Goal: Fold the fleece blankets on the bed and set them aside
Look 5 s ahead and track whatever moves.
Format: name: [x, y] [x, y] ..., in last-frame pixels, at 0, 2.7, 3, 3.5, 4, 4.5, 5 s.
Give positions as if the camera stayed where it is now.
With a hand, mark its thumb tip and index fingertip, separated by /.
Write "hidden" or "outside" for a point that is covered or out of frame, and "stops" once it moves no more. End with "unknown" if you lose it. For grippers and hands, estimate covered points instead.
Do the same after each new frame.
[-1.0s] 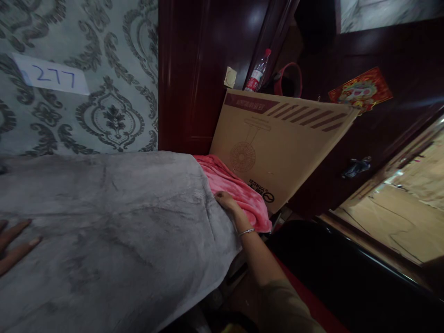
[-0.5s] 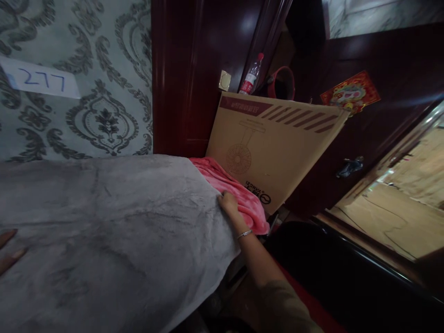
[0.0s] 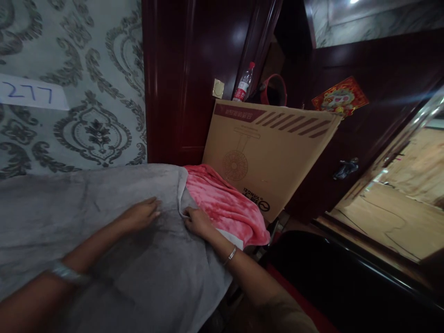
grey fleece blanket: [97, 236] [91, 216] [90, 215] [89, 217] [94, 222] [120, 218] [116, 227]
pink fleece blanket: [225, 203] hidden [201, 195] [199, 197] [212, 203] [215, 195] [221, 197]
left hand: [157, 209]/[157, 207] [177, 210]/[182, 202] [177, 210]/[182, 202] [179, 211]/[183, 202] [182, 210]/[182, 200] [184, 207]/[184, 203] [207, 236]/[212, 224]

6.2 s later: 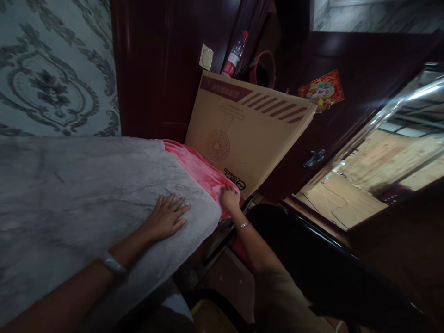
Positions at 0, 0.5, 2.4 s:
grey fleece blanket: [76, 208] [33, 229] [26, 236]
left hand: [184, 220]/[189, 207] [188, 236]/[197, 222] unknown
right hand: [220, 193]/[218, 187] [187, 197]/[187, 186] outside

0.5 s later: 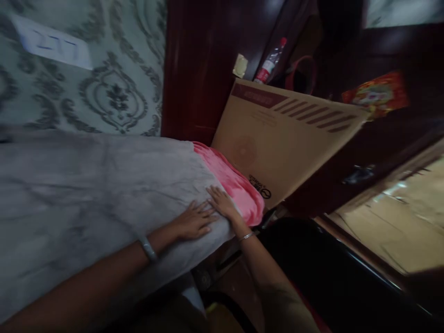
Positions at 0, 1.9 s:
grey fleece blanket: [97, 203] [90, 209]
left hand: [209, 234]/[219, 222] outside
right hand: [211, 197]/[211, 186] [53, 193]/[51, 183]

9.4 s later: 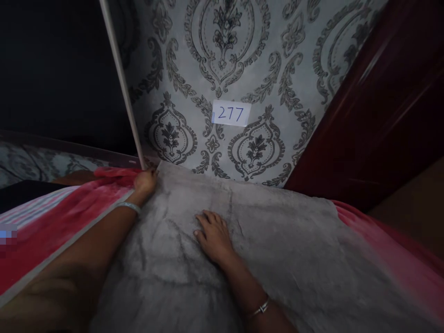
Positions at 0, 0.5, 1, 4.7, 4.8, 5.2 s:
grey fleece blanket: [222, 250] [212, 267] [200, 283] [207, 322] [209, 322] [201, 328]
pink fleece blanket: [392, 254] [392, 254] [392, 254] hidden hidden outside
left hand: [160, 174]/[159, 175] [181, 216]/[183, 200] [90, 297]/[94, 263] unknown
right hand: [197, 231]/[196, 217] [198, 232]/[197, 217] [200, 234]/[199, 221] [189, 286]/[188, 261] [187, 287]/[186, 261] outside/[197, 306]

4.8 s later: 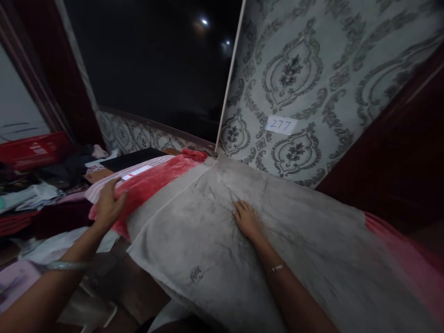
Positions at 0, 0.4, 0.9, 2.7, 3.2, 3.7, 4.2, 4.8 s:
grey fleece blanket: [243, 231] [240, 229] [241, 229] [257, 211] [252, 208] [250, 213] [259, 210] [252, 221]
pink fleece blanket: [149, 187] outside stops
left hand: [138, 188]/[135, 176] [172, 203]/[172, 192] [190, 199]/[189, 187] [260, 201]/[262, 193] unknown
right hand: [234, 211]/[233, 202] [240, 235]/[239, 219] [273, 258]/[271, 237] [353, 233]/[357, 227] [376, 225]/[375, 222] [375, 208]/[376, 208] [338, 200]/[341, 192] [332, 223]/[334, 216]

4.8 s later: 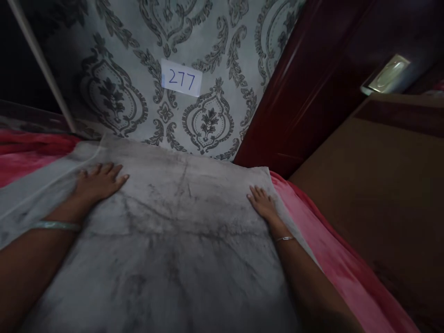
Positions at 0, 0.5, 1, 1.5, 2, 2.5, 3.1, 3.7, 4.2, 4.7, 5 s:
grey fleece blanket: [170, 231] [143, 257] [144, 269] [131, 294] [142, 295] [146, 288] [148, 268] [151, 262] [146, 270] [146, 256] [144, 257]
left hand: [127, 172]/[119, 165] [118, 212]/[120, 197] [95, 272]/[106, 234] outside outside/[77, 327] outside [75, 247]/[83, 217] [3, 223]/outside [13, 212]/[25, 215] [1, 226]/[25, 192] [6, 222]/[25, 196]
right hand: [247, 195]/[248, 187] [256, 228]/[255, 214] [226, 262]/[228, 238] [308, 316]/[309, 290] outside/[171, 328] [295, 301]/[295, 267] [203, 239]/[204, 220] unknown

